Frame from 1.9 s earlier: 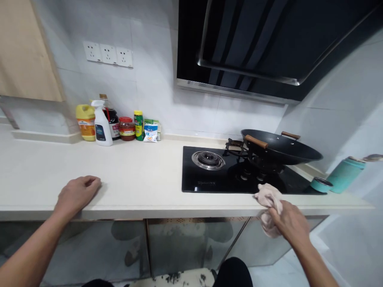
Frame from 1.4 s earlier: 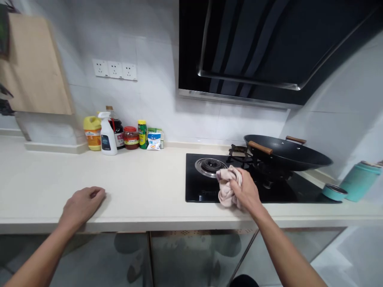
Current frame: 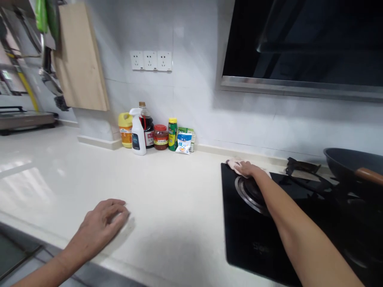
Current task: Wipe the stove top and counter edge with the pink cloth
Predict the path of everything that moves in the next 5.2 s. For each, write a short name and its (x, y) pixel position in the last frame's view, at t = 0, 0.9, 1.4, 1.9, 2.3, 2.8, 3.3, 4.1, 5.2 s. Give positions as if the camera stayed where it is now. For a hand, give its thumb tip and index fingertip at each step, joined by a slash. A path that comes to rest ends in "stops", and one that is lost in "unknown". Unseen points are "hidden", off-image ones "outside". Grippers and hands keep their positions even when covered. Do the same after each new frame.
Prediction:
pink cloth: (237, 166) (227, 221) (194, 257) (274, 240) (284, 259) (218, 243) (151, 234) (214, 168) (214, 268)
left hand: (126, 213)/(127, 216) (125, 216)/(128, 214) (122, 216)/(126, 214) (122, 216)/(127, 215) (124, 216)/(127, 215) (123, 217)/(127, 217) (116, 209)/(121, 207) (126, 215)/(127, 218) (127, 213)/(126, 213)
right hand: (235, 166)/(240, 164) (228, 238)/(223, 224) (205, 245)/(202, 242) (308, 235)/(307, 238) (294, 247)/(282, 230) (197, 248)/(198, 220) (126, 251)/(127, 228) (202, 163)/(205, 160) (197, 277)/(201, 260)

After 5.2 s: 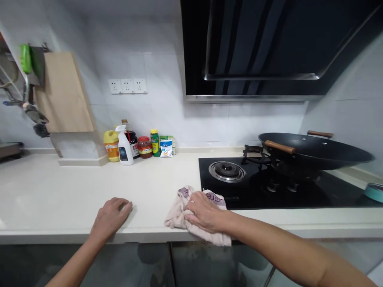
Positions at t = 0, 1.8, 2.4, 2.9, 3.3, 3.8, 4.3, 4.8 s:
pink cloth: (196, 214) (249, 212) (314, 205) (268, 210) (246, 224) (269, 213) (284, 217) (168, 223)
left hand: (131, 204)/(130, 207) (129, 200)/(127, 203) (131, 200)/(128, 203) (134, 200)/(131, 202) (229, 248)/(234, 231) (277, 226)/(280, 216) (295, 231)/(297, 224) (161, 240)/(165, 216)
right hand: (186, 219)/(188, 214) (243, 208)/(241, 205) (323, 204)/(322, 203) (267, 215)/(267, 211) (277, 207)/(266, 198) (313, 195)/(307, 198) (311, 196)/(308, 196) (309, 198)/(307, 198)

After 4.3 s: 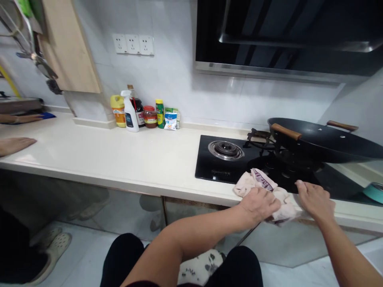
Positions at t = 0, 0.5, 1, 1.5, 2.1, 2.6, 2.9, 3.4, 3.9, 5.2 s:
pink cloth: (264, 194) (160, 182) (131, 178) (198, 187) (245, 198) (232, 193) (226, 189) (297, 198) (332, 207) (217, 172)
left hand: (271, 205)/(275, 201) (153, 194)/(158, 176) (122, 188)/(128, 175) (193, 200)/(197, 184) (236, 207)/(245, 191) (209, 200)/(215, 187) (183, 174)/(183, 171) (179, 172)/(177, 173) (182, 173)/(179, 174) (174, 172)/(176, 173)
right hand: (299, 182)/(297, 182) (296, 184)/(295, 184) (294, 182)/(295, 185) (293, 181)/(295, 185) (278, 191)/(276, 187) (214, 197)/(210, 182) (210, 198)/(206, 187) (279, 210)/(282, 197) (305, 213)/(308, 199) (228, 149)/(234, 143)

